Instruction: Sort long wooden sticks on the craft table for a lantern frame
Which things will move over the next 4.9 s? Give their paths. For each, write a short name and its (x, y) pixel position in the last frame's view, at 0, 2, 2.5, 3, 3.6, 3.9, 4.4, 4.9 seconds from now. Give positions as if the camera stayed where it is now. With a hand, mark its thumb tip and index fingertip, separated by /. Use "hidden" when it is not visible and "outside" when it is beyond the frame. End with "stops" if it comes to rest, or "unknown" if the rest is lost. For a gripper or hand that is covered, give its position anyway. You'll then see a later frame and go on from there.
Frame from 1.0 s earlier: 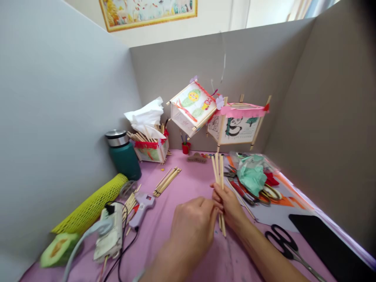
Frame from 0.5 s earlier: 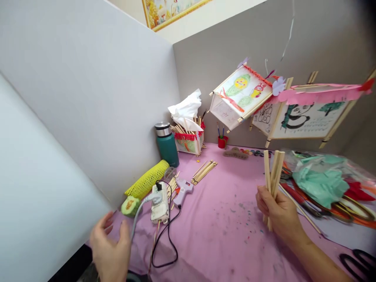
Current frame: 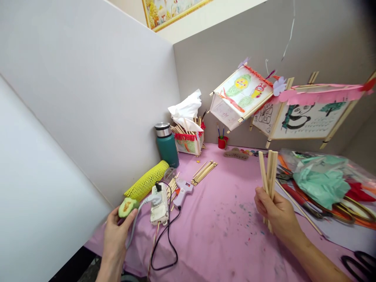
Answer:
bundle of long wooden sticks: (269, 192) (260, 190) (260, 191) (259, 191) (255, 182) (251, 181) (246, 191) (248, 202)
right hand: (256, 189)/(264, 205) (255, 187)/(250, 194) (254, 188)/(248, 194) (253, 188)/(248, 194) (254, 187)/(250, 194) (247, 192)/(241, 194) (243, 195)/(234, 202) (245, 194)/(236, 201)

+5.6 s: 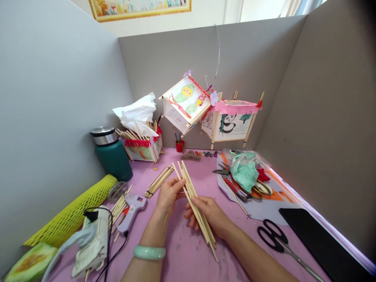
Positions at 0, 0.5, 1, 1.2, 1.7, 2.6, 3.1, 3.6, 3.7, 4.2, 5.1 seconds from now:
bundle of long wooden sticks: (195, 207) (196, 214) (199, 216) (200, 215) (199, 218) (197, 223) stops
long melon in yellow foam net: (73, 212) (73, 212) (73, 212) (73, 212) (73, 212) (73, 209) (95, 193) (94, 171) (116, 186) (161, 216) (161, 216)
left hand: (188, 179)/(187, 181) (191, 184)/(189, 183) (192, 185)/(189, 184) (189, 184)/(189, 183) (184, 192)/(180, 190) (102, 199)/(103, 186) (106, 193)/(100, 178) (116, 176)/(106, 150) (130, 188)/(121, 159) (177, 223)/(158, 178) (175, 226)/(170, 205)
right hand: (191, 195)/(187, 207) (189, 200)/(190, 208) (188, 204)/(189, 204) (192, 199)/(190, 204) (194, 207)/(191, 197) (193, 205)/(192, 201) (194, 205)/(192, 202) (194, 200)/(193, 193) (190, 207)/(188, 192) (161, 242)/(172, 189) (159, 240)/(164, 202)

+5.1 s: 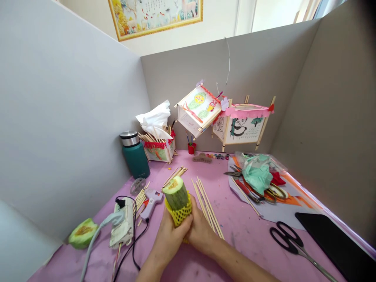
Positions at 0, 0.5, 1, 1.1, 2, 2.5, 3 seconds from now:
long melon in yellow foam net: (179, 204) (183, 216) (179, 224) (179, 225) (177, 226) (198, 238) (196, 240)
left hand: (190, 215)/(184, 198) (160, 227)/(153, 196) (159, 234)/(159, 209) (158, 235)/(158, 209) (155, 243)/(160, 213) (175, 260)/(171, 239) (163, 267)/(170, 244)
right hand: (176, 225)/(179, 194) (198, 220)/(183, 198) (196, 224)/(179, 204) (196, 224)/(178, 205) (195, 228)/(176, 209) (185, 257)/(178, 231) (184, 257)/(180, 237)

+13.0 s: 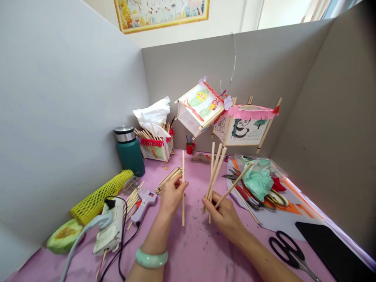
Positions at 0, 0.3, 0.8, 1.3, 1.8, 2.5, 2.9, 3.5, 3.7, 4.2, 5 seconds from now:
bundle of long wooden sticks: (214, 182) (206, 198) (193, 189) (199, 190) (200, 190) (198, 189) (196, 194) (197, 197) (198, 196) (198, 197) (207, 188)
left hand: (188, 183)/(186, 176) (186, 187)/(185, 189) (196, 181)/(196, 180) (201, 188)/(203, 186) (203, 190)/(204, 185) (202, 186)/(202, 184) (199, 188)/(197, 184) (198, 188)/(197, 184) (199, 188)/(200, 185) (200, 187)/(203, 183) (196, 182)/(198, 180)
right hand: (203, 201)/(206, 210) (203, 202)/(209, 211) (197, 212)/(199, 218) (199, 209)/(200, 216) (199, 208)/(200, 215) (197, 208)/(199, 218) (196, 212)/(198, 218) (195, 215)/(198, 221) (195, 212)/(199, 220) (193, 214)/(197, 223) (217, 192)/(212, 184)

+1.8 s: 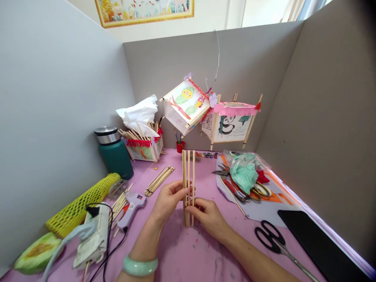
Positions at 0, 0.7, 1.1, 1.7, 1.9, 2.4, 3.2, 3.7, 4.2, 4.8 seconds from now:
bundle of long wooden sticks: (189, 189) (187, 188) (186, 193) (187, 195) (187, 195) (187, 196) (195, 186) (214, 181) (206, 181) (213, 182)
left hand: (191, 189)/(192, 184) (190, 185)/(191, 183) (187, 186)/(186, 183) (186, 187)/(186, 182) (188, 187)/(189, 183) (188, 186)/(191, 181) (184, 181)/(186, 179) (196, 197)/(196, 193) (200, 208)/(200, 210) (181, 211)/(182, 216)
right hand: (188, 207)/(189, 214) (187, 207)/(189, 216) (185, 211)/(188, 216) (184, 214)/(187, 220) (184, 211)/(189, 218) (183, 213)/(187, 222) (205, 190)/(200, 182) (205, 183)/(205, 190) (195, 197)/(194, 199) (198, 196)/(198, 200)

